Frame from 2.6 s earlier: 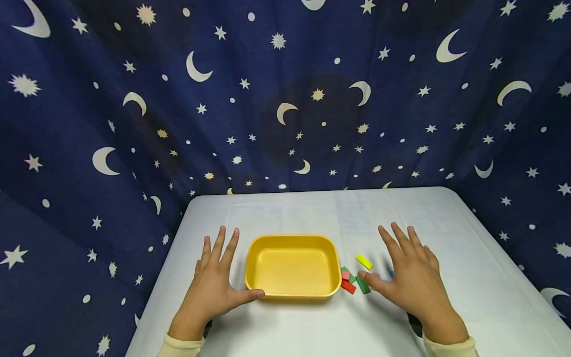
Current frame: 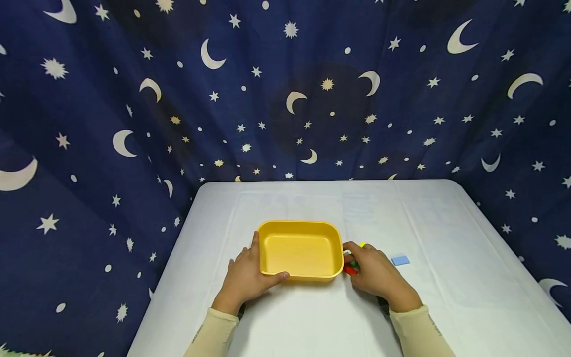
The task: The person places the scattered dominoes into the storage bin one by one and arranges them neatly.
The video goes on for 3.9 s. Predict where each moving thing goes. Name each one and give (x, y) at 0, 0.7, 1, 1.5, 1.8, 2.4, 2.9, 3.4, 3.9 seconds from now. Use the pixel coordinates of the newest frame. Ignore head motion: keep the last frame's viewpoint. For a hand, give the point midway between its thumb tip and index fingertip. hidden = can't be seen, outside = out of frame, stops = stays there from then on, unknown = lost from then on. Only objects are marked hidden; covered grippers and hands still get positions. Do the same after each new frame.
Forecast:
red domino: (351, 270) (351, 271) (351, 270) (354, 270) (354, 270) (356, 269) (356, 269) (356, 267) (358, 259)
right hand: (357, 262) (357, 265) (358, 266) (360, 264) (359, 264) (361, 263) (363, 265) (362, 261) (363, 252)

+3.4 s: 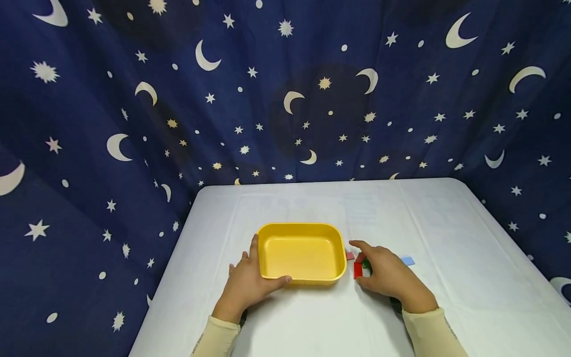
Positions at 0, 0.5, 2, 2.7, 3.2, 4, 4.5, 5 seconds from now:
red domino: (358, 269) (360, 261) (285, 228) (268, 240) (269, 243) (268, 246) stops
right hand: (364, 262) (365, 253) (291, 224) (273, 236) (279, 243) (278, 247) (281, 250) (296, 241)

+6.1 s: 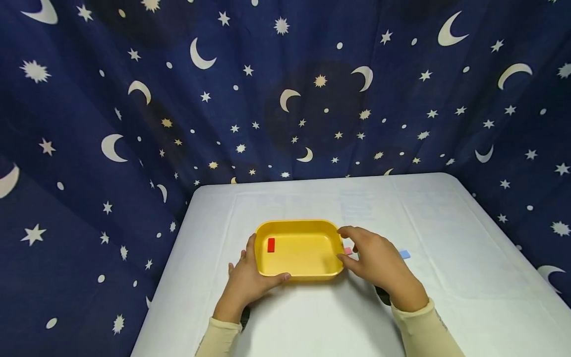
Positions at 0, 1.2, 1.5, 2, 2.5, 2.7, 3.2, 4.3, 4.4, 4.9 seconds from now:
right hand: (348, 246) (356, 244) (357, 246) (359, 250) (357, 251) (358, 252) (355, 259) (352, 252) (352, 254) (353, 260)

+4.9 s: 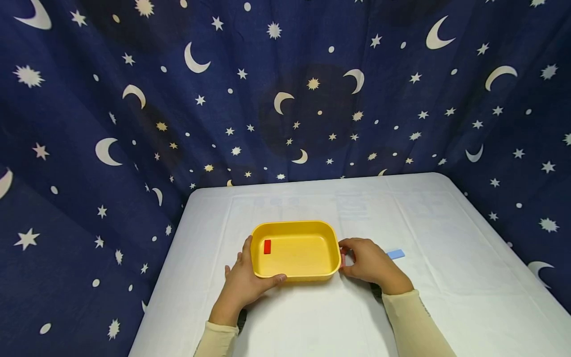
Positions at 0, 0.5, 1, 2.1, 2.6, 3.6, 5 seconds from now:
pink domino: (343, 260) (344, 259) (344, 259) (347, 240) (327, 217) (273, 227) (271, 243)
right hand: (348, 259) (348, 259) (348, 258) (354, 236) (335, 215) (282, 227) (281, 242)

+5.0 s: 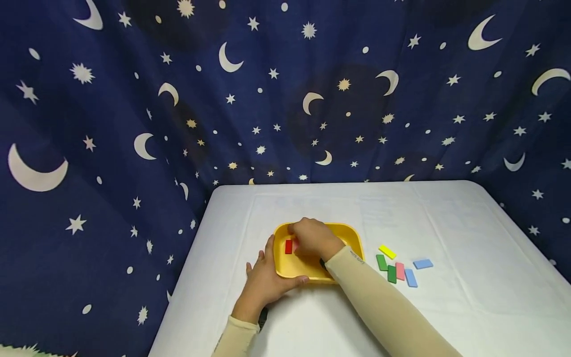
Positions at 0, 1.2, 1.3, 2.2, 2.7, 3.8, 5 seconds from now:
right hand: (304, 244) (299, 247) (300, 247) (361, 225) (397, 234) (397, 242) (388, 258)

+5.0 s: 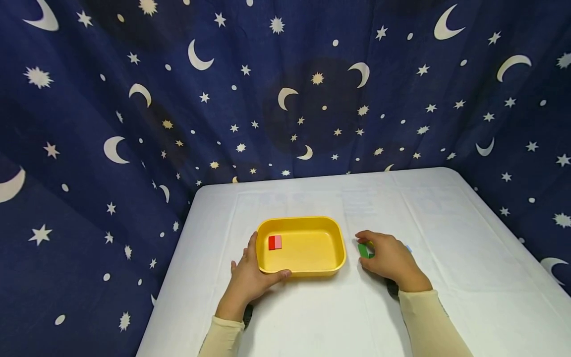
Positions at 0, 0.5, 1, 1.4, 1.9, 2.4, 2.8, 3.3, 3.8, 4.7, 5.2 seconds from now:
green domino: (363, 251) (363, 252) (363, 251) (361, 250) (361, 250) (359, 250) (358, 241) (344, 221) (321, 213) (278, 219) (279, 237)
right hand: (368, 248) (371, 250) (372, 250) (371, 249) (371, 247) (370, 247) (367, 239) (354, 220) (331, 211) (288, 218) (286, 236)

